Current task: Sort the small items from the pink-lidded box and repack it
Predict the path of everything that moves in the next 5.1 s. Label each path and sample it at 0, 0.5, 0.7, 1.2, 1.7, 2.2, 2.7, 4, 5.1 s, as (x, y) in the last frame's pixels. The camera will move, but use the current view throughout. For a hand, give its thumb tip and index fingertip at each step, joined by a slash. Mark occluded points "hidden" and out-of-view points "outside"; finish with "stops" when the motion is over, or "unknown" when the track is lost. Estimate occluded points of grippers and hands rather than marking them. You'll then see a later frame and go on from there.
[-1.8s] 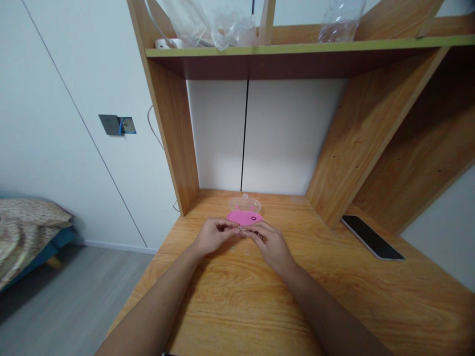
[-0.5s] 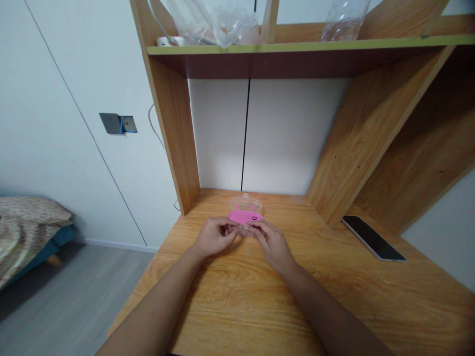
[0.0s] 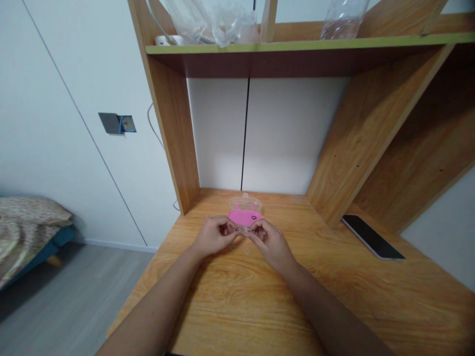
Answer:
left hand: (240, 232)/(237, 233) (241, 234)/(243, 231) (241, 234)/(244, 232) (245, 239)/(248, 235) (244, 238)/(247, 234) (244, 238)/(247, 236) (242, 235)/(244, 234) (245, 239)/(245, 236) (244, 236)/(245, 231)
right hand: (248, 233)/(251, 232) (248, 233)/(244, 232) stops

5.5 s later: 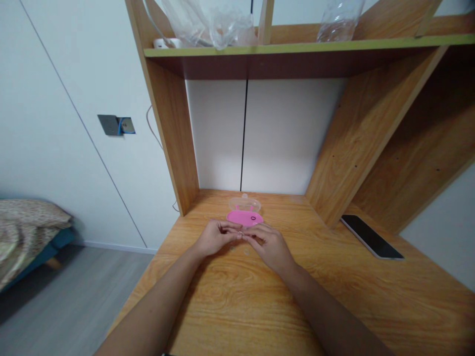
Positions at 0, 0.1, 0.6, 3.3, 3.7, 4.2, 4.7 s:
small silver earring: (242, 233) (242, 233) (242, 231) (234, 221) stops
left hand: (243, 237)/(242, 230) (243, 238)/(243, 231) (242, 234)/(243, 232) (227, 233)/(231, 233) (229, 251)/(228, 253) (235, 256)/(235, 256) (245, 256)/(242, 253)

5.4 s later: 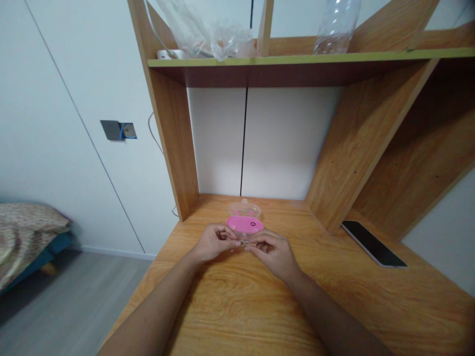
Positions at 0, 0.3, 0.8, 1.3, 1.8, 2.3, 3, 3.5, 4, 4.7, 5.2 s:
clear plastic box with pink lid: (245, 226) (245, 226) (245, 226) (245, 226) (245, 226) (245, 226) (245, 226) (245, 226) (245, 226) (252, 237) (252, 237)
small silver earring: (243, 243) (244, 244) (242, 248) (243, 247) (244, 244) (244, 242) (244, 241) (244, 240) (255, 232) stops
left hand: (242, 245)/(235, 242) (242, 248)/(235, 244) (242, 251)/(235, 247) (242, 252)/(236, 246) (244, 250)/(243, 243) (244, 246)/(246, 244) (242, 244)/(244, 244) (241, 240)/(242, 239) (237, 238)/(228, 212) (243, 253)/(239, 222) (243, 253)/(239, 222)
right hand: (248, 247)/(249, 245) (246, 249)/(248, 246) (245, 252)/(243, 248) (246, 250)/(242, 247) (247, 247)/(243, 243) (245, 248)/(243, 245) (248, 246)/(243, 241) (249, 243)/(245, 240) (257, 234)/(256, 233) (259, 232)/(258, 232) (259, 233)/(257, 228)

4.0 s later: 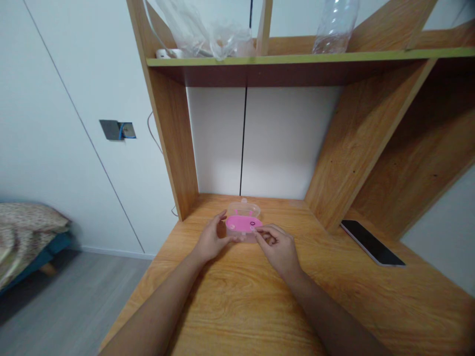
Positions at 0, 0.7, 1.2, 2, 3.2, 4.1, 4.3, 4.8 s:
clear plastic box with pink lid: (244, 226) (252, 236) (252, 237) (248, 234) stops
left hand: (237, 237)/(228, 211) (242, 252)/(238, 221) (243, 252)/(239, 221) (238, 244)/(229, 210) (238, 243)/(229, 211) (239, 244)/(239, 220) (241, 246)/(239, 220) (246, 247)/(239, 220)
right hand: (257, 233)/(255, 232) (258, 232)/(258, 231) (258, 232)/(257, 228) (247, 247)/(269, 210) (251, 245)/(251, 219) (252, 243)/(247, 229) (250, 243)/(248, 229) (245, 245)/(247, 229)

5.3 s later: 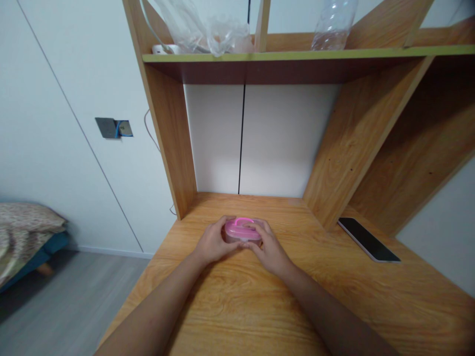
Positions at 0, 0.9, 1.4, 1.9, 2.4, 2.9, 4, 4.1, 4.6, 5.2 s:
left hand: (245, 246)/(238, 220) (242, 246)/(237, 222) (242, 246)/(237, 222) (242, 246)/(237, 222) (242, 246)/(239, 221) (242, 246)/(240, 223) (238, 245)/(240, 222) (237, 244)/(240, 221) (237, 243)/(238, 218) (234, 241)/(235, 215)
right hand: (246, 242)/(244, 226) (245, 245)/(243, 228) (245, 244)/(243, 228) (245, 245)/(242, 228) (246, 244)/(247, 219) (245, 244)/(243, 225) (249, 244)/(242, 226) (249, 244)/(242, 226) (250, 244)/(243, 225) (262, 240)/(253, 227)

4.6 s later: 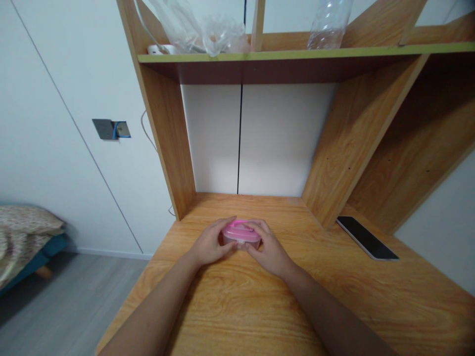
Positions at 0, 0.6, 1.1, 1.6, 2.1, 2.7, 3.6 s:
clear plastic box with pink lid: (241, 233) (247, 230) (247, 231) (259, 228) (286, 219) (314, 219) (318, 219)
left hand: (236, 243)/(236, 218) (233, 241)/(233, 215) (222, 236)/(231, 215) (225, 235)/(232, 217) (225, 236)/(232, 220) (226, 237)/(233, 222) (227, 237)/(236, 233)
right hand: (248, 244)/(242, 225) (261, 240)/(251, 227) (244, 270)/(225, 242) (242, 259)/(237, 228) (262, 227)/(264, 213) (290, 218)/(289, 211) (257, 236)/(250, 233)

